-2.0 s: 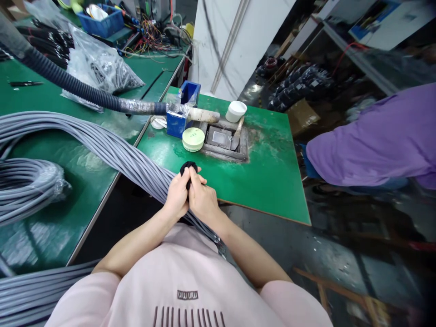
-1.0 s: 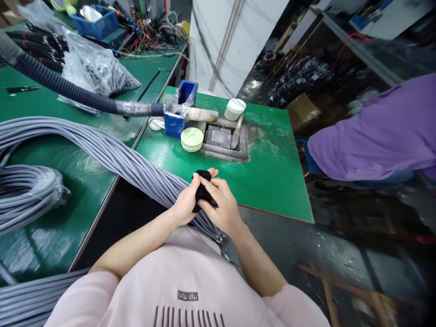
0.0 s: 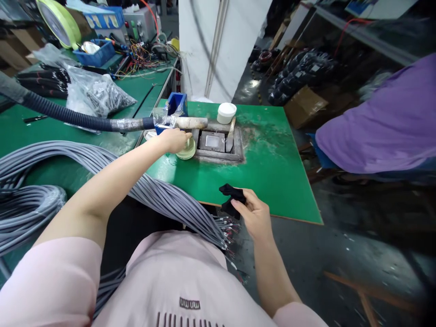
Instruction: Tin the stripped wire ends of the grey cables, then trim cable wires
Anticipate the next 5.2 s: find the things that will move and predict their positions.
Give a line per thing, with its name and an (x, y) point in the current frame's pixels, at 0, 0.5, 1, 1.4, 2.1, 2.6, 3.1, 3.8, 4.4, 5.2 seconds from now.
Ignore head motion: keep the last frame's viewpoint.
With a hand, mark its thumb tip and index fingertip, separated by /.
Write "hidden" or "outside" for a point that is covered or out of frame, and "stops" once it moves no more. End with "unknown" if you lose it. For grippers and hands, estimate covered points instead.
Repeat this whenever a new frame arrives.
black cloth: (232, 198) (239, 200) (244, 199) (245, 199) (221, 192) (223, 190) (235, 182) (167, 160) (169, 156) (268, 176)
round light-green tin: (186, 147) (185, 163) (185, 175) (190, 179) (200, 184) (199, 185) (186, 160) (109, 136) (109, 141) (119, 138)
left hand: (184, 147)/(190, 136) (187, 165)/(188, 151) (187, 179)/(186, 165) (188, 183)/(186, 169) (193, 189)/(193, 178) (198, 184)/(198, 177) (182, 161)/(184, 151) (110, 144)/(103, 133) (108, 149)/(102, 136) (119, 148)/(113, 138)
right hand: (232, 199)/(231, 190) (239, 202)/(239, 193) (244, 200)/(245, 191) (245, 199)/(247, 190) (224, 189)/(218, 184) (227, 186)/(224, 181) (236, 180)/(235, 175) (174, 163)/(168, 166) (180, 158)/(173, 162) (193, 166)/(184, 169)

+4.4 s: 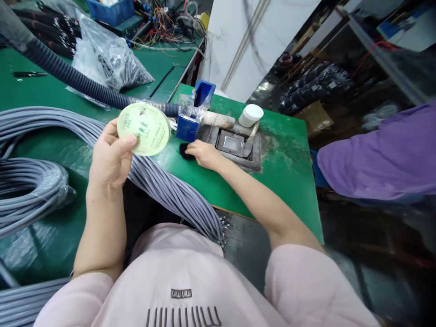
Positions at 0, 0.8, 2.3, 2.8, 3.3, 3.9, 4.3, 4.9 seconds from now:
black cloth: (185, 151) (296, 195) (213, 178) (249, 200) (314, 220) (164, 149) (155, 132) (162, 140)
round light-green tin: (144, 129) (155, 128) (184, 142) (188, 140) (193, 138) (142, 128) (117, 122) (123, 122)
left hand: (138, 137)/(129, 119) (150, 139)/(145, 124) (177, 154)/(176, 132) unknown
right hand: (198, 155)/(188, 157) (212, 167)/(201, 168) (219, 184)/(214, 180) (258, 213)/(250, 204) (305, 217)/(292, 207) (170, 153)/(166, 155) (160, 135)/(157, 140) (172, 143)/(162, 144)

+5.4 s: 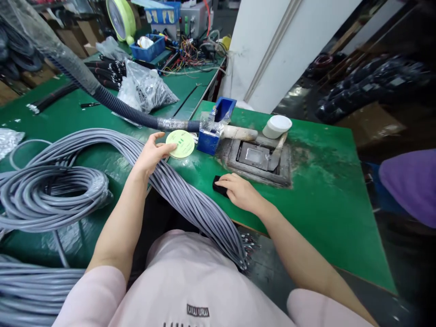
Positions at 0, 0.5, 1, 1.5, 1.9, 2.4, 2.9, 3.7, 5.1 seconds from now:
black cloth: (219, 185) (222, 190) (225, 193) (225, 194) (223, 194) (224, 194) (224, 194) (175, 156) (347, 217)
round light-green tin: (181, 144) (207, 151) (226, 160) (217, 163) (217, 163) (220, 161) stops
bundle of grey cables with stripped ends: (157, 173) (157, 173) (157, 173) (150, 166) (151, 164) (156, 164) (156, 164) (153, 176) (162, 177)
left hand: (177, 144)/(166, 134) (205, 151)/(196, 142) (224, 159)/(211, 154) (179, 208)/(193, 184) (184, 203)/(198, 178) (223, 170)/(217, 149) (224, 171)/(224, 146) (161, 210)/(176, 199) (161, 205)/(179, 199)
right hand: (230, 188)/(214, 185) (234, 194)/(217, 190) (236, 197)/(219, 193) (235, 197)/(218, 194) (233, 197)/(217, 194) (234, 198)/(218, 194) (234, 198)/(218, 193) (179, 156)/(173, 159) (345, 223)/(332, 205)

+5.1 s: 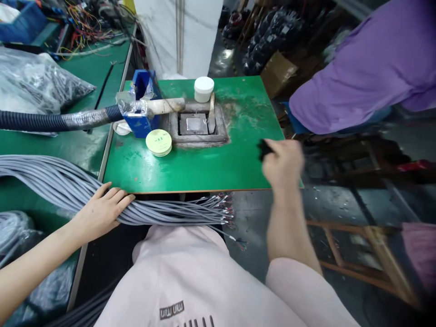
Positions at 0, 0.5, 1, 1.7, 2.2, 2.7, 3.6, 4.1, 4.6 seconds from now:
black cloth: (264, 150) (274, 129) (236, 116) (262, 81) (182, 93) (185, 94) (190, 96) (225, 93) hidden
white plastic jar: (204, 89) (204, 89) (204, 89) (205, 80) (143, 21) (138, 25) (168, 29) (183, 35) (187, 39)
bundle of grey cables with stripped ends: (78, 188) (88, 194) (97, 193) stops
left hand: (115, 214)/(134, 198) (126, 213)/(143, 193) unknown
right hand: (264, 155)/(254, 145) (272, 132)/(262, 126) (262, 102)/(257, 99) (269, 76)/(257, 73) (191, 85)/(185, 88) unknown

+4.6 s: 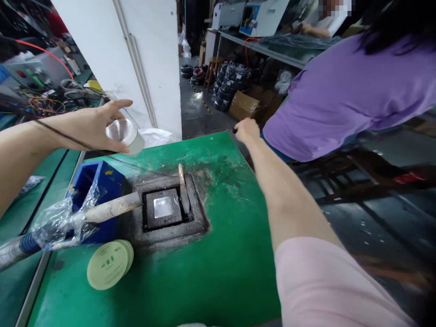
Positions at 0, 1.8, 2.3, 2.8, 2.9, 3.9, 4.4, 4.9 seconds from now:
white plastic jar: (125, 136) (166, 150) (164, 160) stops
left hand: (132, 149)/(128, 101) (172, 162)/(173, 125) (164, 173)/(167, 132) unknown

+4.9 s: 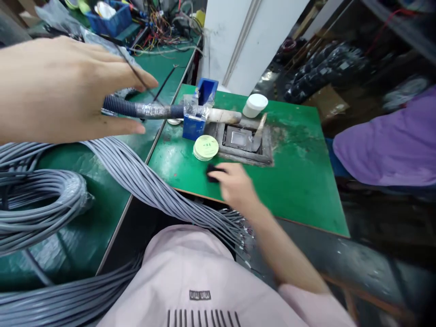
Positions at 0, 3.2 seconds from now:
black cloth: (214, 173) (220, 49)
small grey cup: (190, 100) (170, 83)
left hand: (145, 132)/(158, 83) (165, 74)/(165, 79)
right hand: (225, 180)/(211, 177) (219, 44)/(217, 47)

